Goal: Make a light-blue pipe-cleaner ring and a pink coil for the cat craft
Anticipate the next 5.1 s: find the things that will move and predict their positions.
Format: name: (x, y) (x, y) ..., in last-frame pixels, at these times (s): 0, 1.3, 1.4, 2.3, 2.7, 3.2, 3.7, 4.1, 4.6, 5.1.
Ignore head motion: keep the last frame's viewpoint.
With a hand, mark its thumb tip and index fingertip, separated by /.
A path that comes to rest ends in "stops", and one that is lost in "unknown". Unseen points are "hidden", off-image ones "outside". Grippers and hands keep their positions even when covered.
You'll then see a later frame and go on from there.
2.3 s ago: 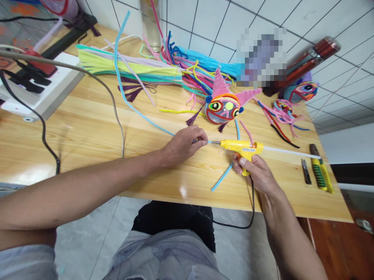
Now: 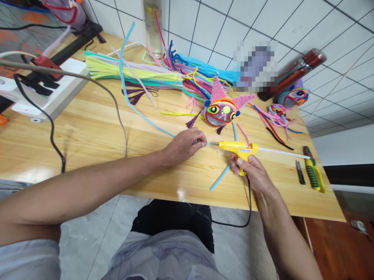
yellow hot glue gun: (240, 150) (240, 150) (241, 150) (263, 151) (270, 151) stops
short light-blue pipe cleaner: (227, 168) (227, 168) (227, 168) (227, 168) (239, 162) (315, 163) hidden (279, 159) (253, 154) (241, 150)
left hand: (203, 143)/(203, 145) (203, 142)/(203, 144) (203, 142)/(203, 144) (205, 143)/(204, 145) (205, 145)/(204, 147) (205, 145)/(204, 147) (204, 146)/(202, 148) (201, 147)/(201, 150) (199, 151)/(199, 154) (199, 151)/(198, 154)

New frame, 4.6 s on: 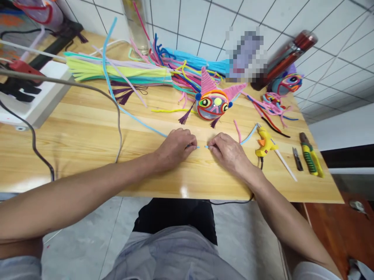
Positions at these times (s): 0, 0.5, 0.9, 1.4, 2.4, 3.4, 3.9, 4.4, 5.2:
short light-blue pipe cleaner: (242, 143) (230, 140) (230, 139) (230, 139) (230, 140) (229, 140) stops

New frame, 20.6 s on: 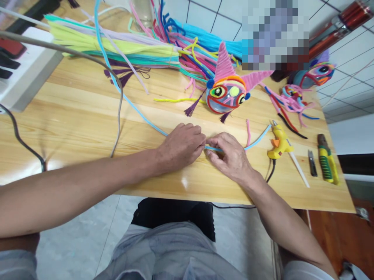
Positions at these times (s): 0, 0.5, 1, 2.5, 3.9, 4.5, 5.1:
short light-blue pipe cleaner: (246, 149) (257, 142) (257, 142) (257, 142) (251, 145) (250, 148) (250, 148)
left hand: (202, 144)/(198, 147) (202, 145)/(199, 148) (202, 145)/(198, 148) (207, 135)/(206, 138) (203, 147)/(206, 142) (201, 148)/(201, 148) (204, 147)/(200, 147)
right hand: (209, 150)/(205, 146) (222, 138)/(224, 143) (231, 135)/(230, 135) (214, 154)/(210, 134) (215, 149)/(214, 151) (212, 150)/(211, 153) (211, 151)/(212, 152)

